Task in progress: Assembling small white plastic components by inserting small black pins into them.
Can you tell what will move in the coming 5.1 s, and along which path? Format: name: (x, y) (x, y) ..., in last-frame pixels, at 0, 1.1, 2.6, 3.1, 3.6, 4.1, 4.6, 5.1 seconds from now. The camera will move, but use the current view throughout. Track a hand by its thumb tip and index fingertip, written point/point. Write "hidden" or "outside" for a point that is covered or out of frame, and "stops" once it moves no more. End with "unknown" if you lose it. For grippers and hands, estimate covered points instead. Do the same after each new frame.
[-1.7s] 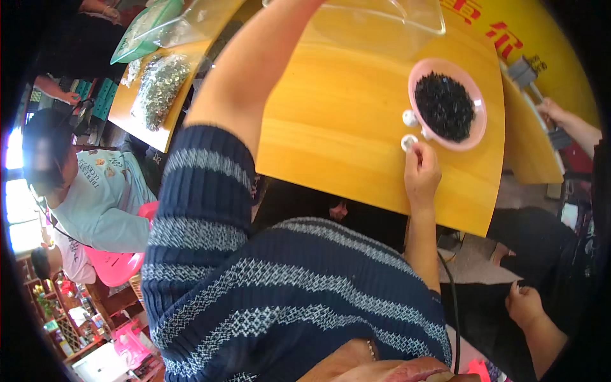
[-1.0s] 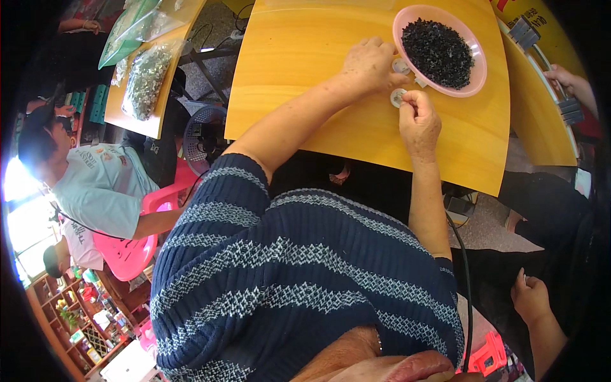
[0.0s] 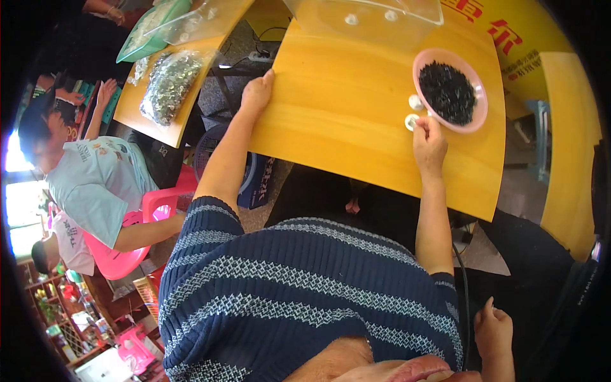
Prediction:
round white plastic component: (411, 122) (408, 118) (414, 124) (409, 115) (416, 117) (412, 132) (405, 136) (401, 136)
round white plastic component: (415, 102) (392, 96) hidden hidden hidden hidden hidden hidden
small black pin: hidden hidden hidden hidden hidden (428, 118) (422, 124) (417, 125)
left hand: (269, 73)/(265, 83) (384, 89)/(393, 92) (399, 57)/(396, 47) (403, 110)/(414, 105) (405, 110)/(422, 103) (414, 123)/(422, 121) (416, 126)/(415, 126) (412, 126)/(410, 124)
right hand: (417, 123)/(417, 122) (417, 120)/(416, 113) (422, 128)/(425, 120) (453, 109)/(455, 103) (461, 105)/(463, 103) (433, 120)/(433, 112) (425, 128)/(424, 119) (423, 129)/(418, 124)

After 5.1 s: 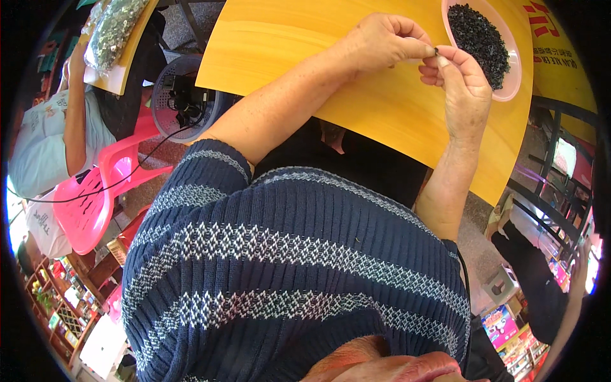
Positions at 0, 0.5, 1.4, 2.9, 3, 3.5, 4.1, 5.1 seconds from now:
round white plastic component: (412, 60) (405, 64) (414, 43) hidden hidden (421, 71) (410, 57) (409, 64)
small black pin: (436, 52) (431, 65) (439, 56) (448, 64) (447, 64) (446, 65) (434, 57) (445, 54)
left hand: (431, 50)/(425, 48) (428, 62)/(423, 64) (431, 59)/(428, 54) (440, 64)/(435, 61) (440, 63)/(436, 62) (441, 63)/(437, 65) (428, 49)/(430, 59) (435, 58)/(436, 61)
right hand: (444, 57)/(437, 50) (438, 66)/(433, 65) (445, 63)/(446, 60) (454, 66)/(450, 58) (454, 66)/(450, 58) (453, 65)/(449, 58) (444, 65)/(447, 55) (450, 58)/(447, 55)

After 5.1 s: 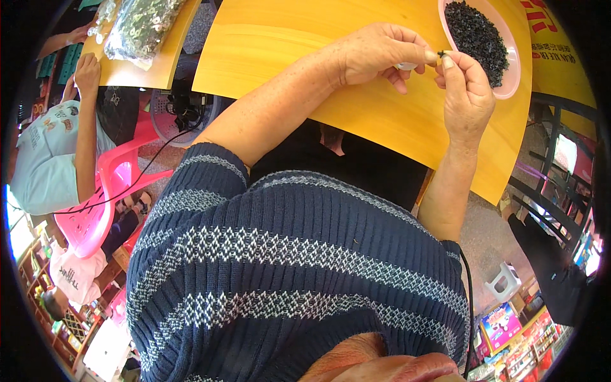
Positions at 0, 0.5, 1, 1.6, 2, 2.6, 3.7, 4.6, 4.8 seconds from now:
round white plastic component: (406, 65) (408, 45) (409, 49) (411, 53) (413, 56) (435, 52) (433, 48) stops
small black pin: (441, 54) (437, 52) (428, 57) (430, 58) (437, 53) (445, 57) (449, 55) (440, 55) (441, 55)
left hand: (432, 58)/(433, 61) (432, 57)/(424, 49) (421, 59)/(420, 53) (421, 58)/(419, 55) (423, 45)/(429, 51) (426, 43)/(437, 40) (420, 34)/(437, 47) (422, 43)/(438, 42) (421, 37)/(439, 43)
right hand: (446, 58)/(443, 55) (446, 57)/(437, 53) (435, 62)/(432, 59) (435, 64)/(434, 63) (442, 60)/(443, 58) (451, 65)/(453, 62) (453, 61)/(453, 58) (443, 62)/(442, 59) (448, 61)/(449, 59)

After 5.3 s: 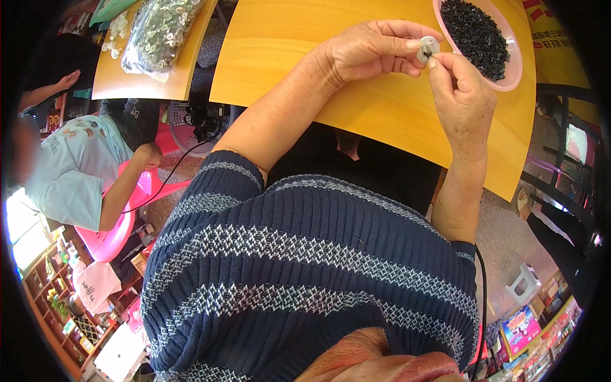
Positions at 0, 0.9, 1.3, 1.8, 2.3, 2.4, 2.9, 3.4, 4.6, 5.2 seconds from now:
round white plastic component: (428, 49) (431, 53) (433, 65) (425, 76) (430, 66) (430, 67) (430, 65) stops
small black pin: (428, 54) (430, 57) (427, 67) (426, 66) (425, 66) (426, 66) (426, 64) stops
left hand: (417, 41)/(438, 38) (426, 53)/(441, 45) (423, 57)/(440, 53) (420, 63)/(435, 65) (418, 49)/(434, 54) (419, 51)/(434, 55) (418, 48)/(435, 54) (417, 48)/(431, 57) stops
right hand: (436, 63)/(440, 64) (435, 65)/(439, 68) (436, 65)/(447, 56) (424, 74)/(428, 60) (434, 65)/(433, 43) (434, 65)/(432, 45) (435, 63)/(433, 44) (431, 65)/(430, 48) (428, 69)/(430, 55) (432, 69)/(435, 54)

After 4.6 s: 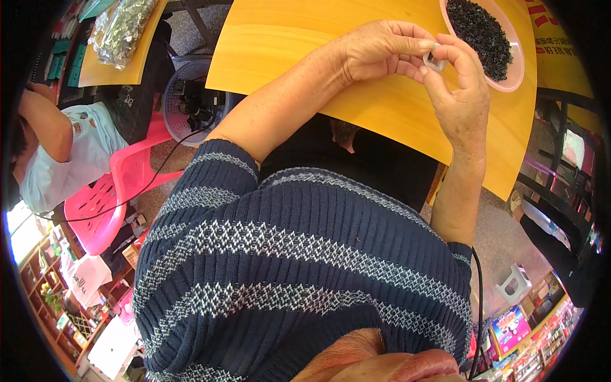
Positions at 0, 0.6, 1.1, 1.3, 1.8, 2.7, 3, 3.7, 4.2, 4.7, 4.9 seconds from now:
round white plastic component: (434, 59) (434, 60) (431, 64) (434, 57) (432, 51) (437, 59) (437, 57) (437, 54) outside hidden hidden
left hand: (428, 42)/(437, 48) (426, 42)/(437, 53) (425, 44)/(438, 57) (425, 40)/(439, 51) (420, 32)/(437, 41) (429, 48)/(441, 52) (430, 46)/(440, 50) (428, 40)/(442, 45) outside unknown
right hand: (434, 66)/(438, 53) (439, 66)/(442, 52) (442, 65)/(444, 55) (447, 66)/(445, 51) (455, 62)/(457, 44) (435, 64)/(442, 52) (436, 65)/(442, 54) (456, 67)/(457, 50) (422, 83)/(421, 75) (420, 81)/(418, 74) (416, 82)/(416, 75)

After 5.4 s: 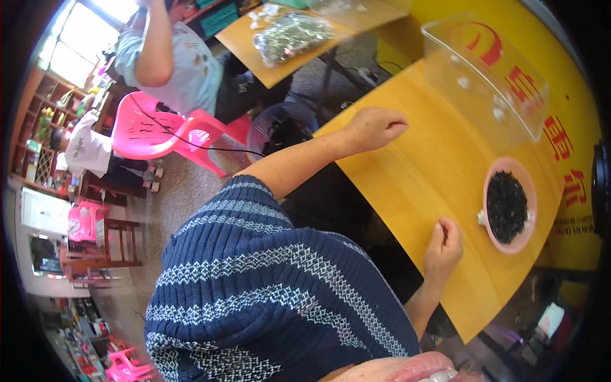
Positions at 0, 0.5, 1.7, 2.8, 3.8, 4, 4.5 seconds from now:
clear plastic bin: (358, 12) (358, 12) (364, 14) (315, 38) (350, 122) stops
left hand: (405, 130)/(405, 130) (328, 53)/(328, 52) (354, 17)/(346, 12) (325, 73)/(310, 62) (359, 123)/(369, 110) (321, 115)/(326, 99) (305, 137)/(304, 122)
right hand: (442, 227)/(443, 223) (444, 229)/(445, 226) (443, 240)/(444, 236) (381, 142)/(391, 118) (370, 167)/(375, 174) (368, 168)/(371, 174) (372, 165)/(373, 168)

